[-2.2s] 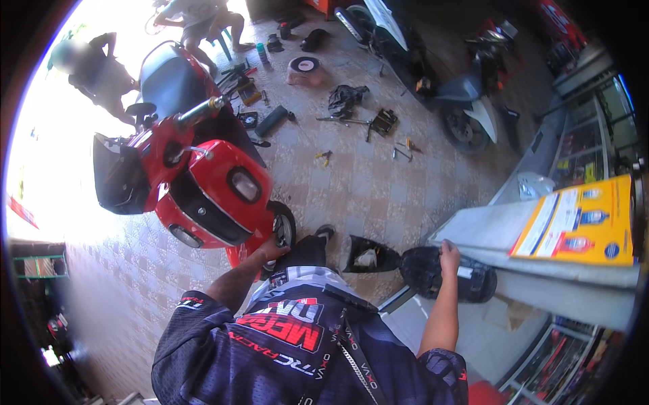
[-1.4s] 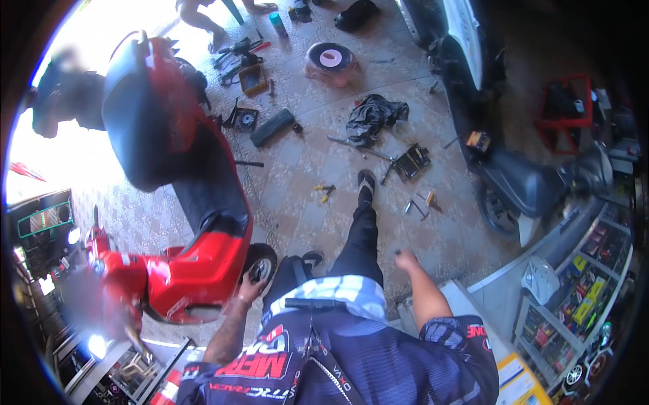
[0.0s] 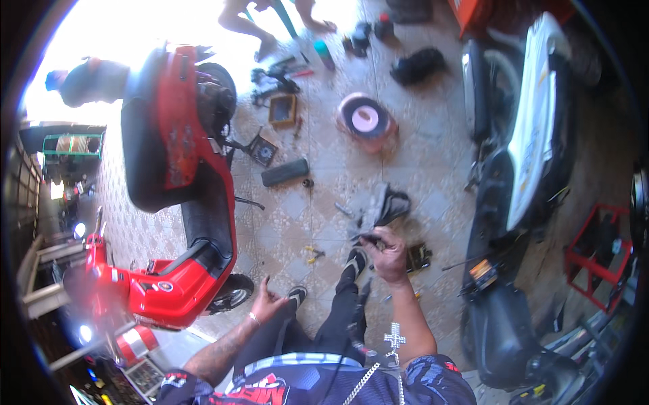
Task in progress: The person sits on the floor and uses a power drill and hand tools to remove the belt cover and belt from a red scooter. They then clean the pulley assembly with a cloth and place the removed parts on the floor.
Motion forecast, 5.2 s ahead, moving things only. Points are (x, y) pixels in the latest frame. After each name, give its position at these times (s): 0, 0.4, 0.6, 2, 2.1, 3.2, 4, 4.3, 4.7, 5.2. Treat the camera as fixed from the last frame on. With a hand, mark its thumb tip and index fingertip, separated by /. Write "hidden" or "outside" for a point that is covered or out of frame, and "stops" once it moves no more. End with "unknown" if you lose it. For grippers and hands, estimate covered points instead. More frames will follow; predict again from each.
grey cloth rag: (383, 211) (188, 285) (135, 219) (205, 34) (213, 28) (156, 117) (217, 120) (224, 124) (238, 113) (243, 113)
cordless impact wrench: (276, 89) (276, 89) (276, 89) (276, 89) (276, 89) (276, 89) (276, 89) (276, 89) (285, 75) (277, 70)
impact socket: hidden hidden hidden hidden hidden (254, 70) (254, 70) (254, 70) (274, 73) (264, 76)
left hand: (287, 300)/(265, 275) (245, 276)/(223, 220) (190, 222)/(192, 191) (193, 67)/(197, 72) (195, 55)/(198, 64) (172, 99)/(158, 109) (218, 102)/(216, 105) (226, 112)/(224, 114) (237, 113)/(234, 114) (228, 107)/(226, 107)
right hand: (363, 240)/(365, 234) (125, 297)/(97, 261) (41, 204)/(40, 137) (210, 2)/(202, 20) (225, 16)/(224, 33) (150, 124)/(153, 128) (245, 118)/(239, 124) (245, 118)/(235, 121) (304, 86)/(308, 83) (281, 81)/(281, 80)

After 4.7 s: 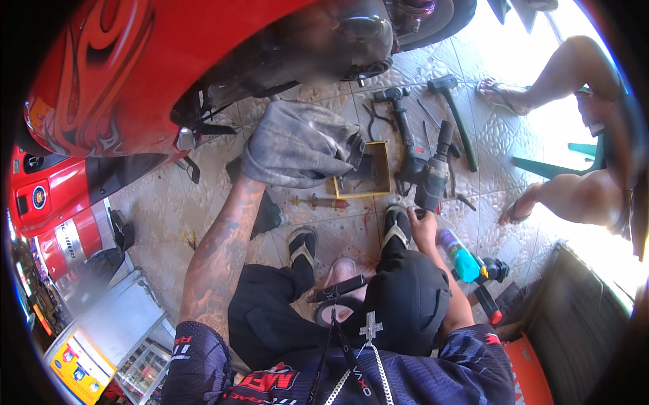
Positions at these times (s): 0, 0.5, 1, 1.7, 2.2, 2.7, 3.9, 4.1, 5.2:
grey cloth rag: (301, 145) (322, 127) (328, 120) (323, 118) (321, 116) (325, 115) stops
cordless impact wrench: (432, 182) (444, 169) (399, 145) (371, 147) stops
impact socket: (445, 134) (440, 116) (367, 83) (355, 83) stops
left hand: (305, 135)/(309, 119) (337, 78)/(340, 66) (342, 68)/(347, 57) (326, 60)/(350, 72) (324, 60)/(344, 71) (319, 61)/(351, 78) (340, 66)/(368, 80) (331, 64)/(361, 79) (351, 81)/(361, 88)
right hand: (408, 210)/(418, 208) (421, 167)/(425, 162) (386, 152)/(391, 137) (384, 150)/(384, 121) (378, 149)/(383, 131) (380, 148)/(383, 131) (375, 150)/(379, 130) (376, 149)/(378, 129) (374, 148)/(376, 116)

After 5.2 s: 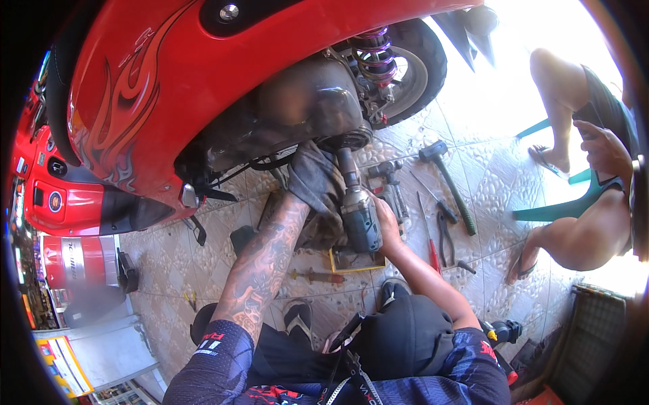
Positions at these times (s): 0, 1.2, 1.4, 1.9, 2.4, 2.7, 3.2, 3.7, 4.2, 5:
grey cloth rag: (317, 188) (315, 209) (311, 212) (311, 214) (311, 215) stops
cordless impact wrench: (360, 219) (445, 248) (448, 247) (448, 252) (447, 250) (443, 249) stops
impact socket: (346, 161) (412, 234) (416, 230) (418, 230) (415, 229) (411, 227) (412, 225) (411, 228) (413, 224) (408, 225)
left hand: (338, 155)/(349, 161) (335, 198)/(337, 196) (329, 205)/(331, 203) (325, 209)/(327, 207) (325, 212)/(328, 209) (323, 215)/(327, 211) (327, 218)/(330, 212) (330, 217)/(333, 211) (330, 216)/(333, 209) (334, 216)/(338, 208)
right hand: (365, 220)/(365, 188) (429, 262)/(430, 264) (434, 259)/(434, 262) (433, 259)/(430, 260) (431, 259)/(425, 256) (428, 259)/(420, 254) (428, 260)/(420, 254) (430, 259)/(421, 253) (432, 259)/(423, 256) (427, 259)/(419, 258)

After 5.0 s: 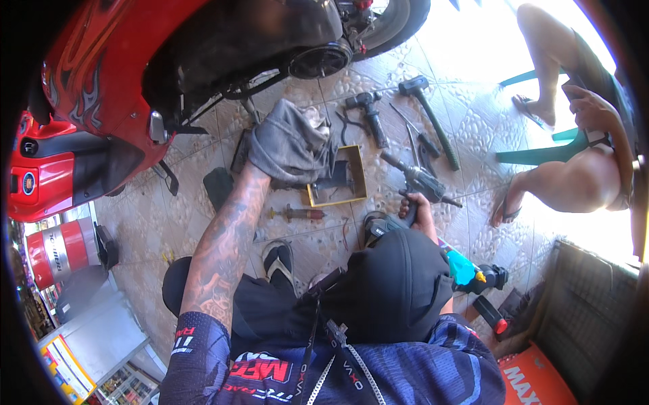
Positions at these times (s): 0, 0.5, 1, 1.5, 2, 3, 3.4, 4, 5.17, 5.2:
grey cloth rag: (291, 144) (291, 144) (291, 146) (293, 145) (293, 146) (295, 148) (295, 150) (296, 151) (301, 153) (301, 153)
left hand: (312, 140)/(316, 132) (314, 139)/(319, 130) (314, 140)/(319, 130) (317, 140)/(322, 129) (319, 140)/(325, 128) (320, 146)/(325, 130) (320, 141)/(322, 130) (317, 141)/(324, 137) (313, 131)/(330, 122) (313, 130)/(331, 122)
right hand: (410, 194)/(401, 193) (408, 194)/(400, 194) (407, 197)/(400, 197) (408, 195)/(400, 196) (409, 192)/(401, 195) (388, 166)/(393, 157) (389, 167)/(393, 161) (385, 164)/(392, 155) (394, 168)/(397, 160) (394, 167)/(397, 160)

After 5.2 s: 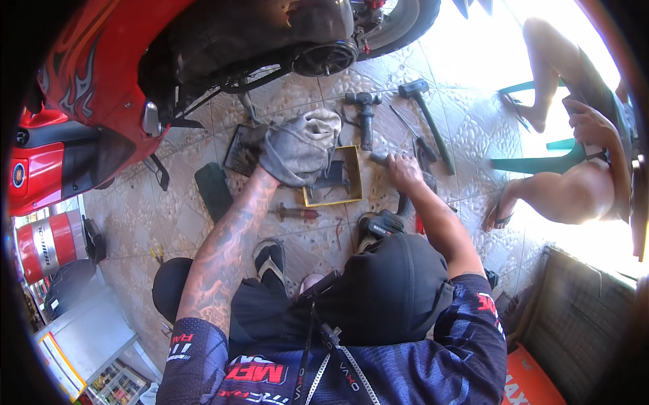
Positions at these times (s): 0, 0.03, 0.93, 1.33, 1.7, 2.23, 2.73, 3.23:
grey cloth rag: (299, 148) (299, 148) (299, 145) (299, 145) (299, 146) (295, 144) (207, 154) (149, 223)
impact socket: (378, 158) (378, 158) (374, 149) (381, 138) (382, 140) (382, 140) (382, 140) hidden
small metal nut: hidden hidden hidden hidden (361, 157) (363, 156) (279, 93) hidden
left hand: (312, 126)/(330, 118) (313, 125)/(331, 118) (313, 126)/(331, 117) (315, 130)/(329, 120) (316, 131)/(329, 121) (318, 128)/(330, 117) (230, 121)/(219, 101) (125, 177)/(118, 158)
right hand: (390, 167)/(393, 158) (390, 166)/(392, 159) (385, 157)/(388, 149) (382, 150)/(386, 142) (363, 166)/(361, 157) (373, 155)/(365, 148) (286, 96)/(277, 69) (114, 195)/(99, 192)

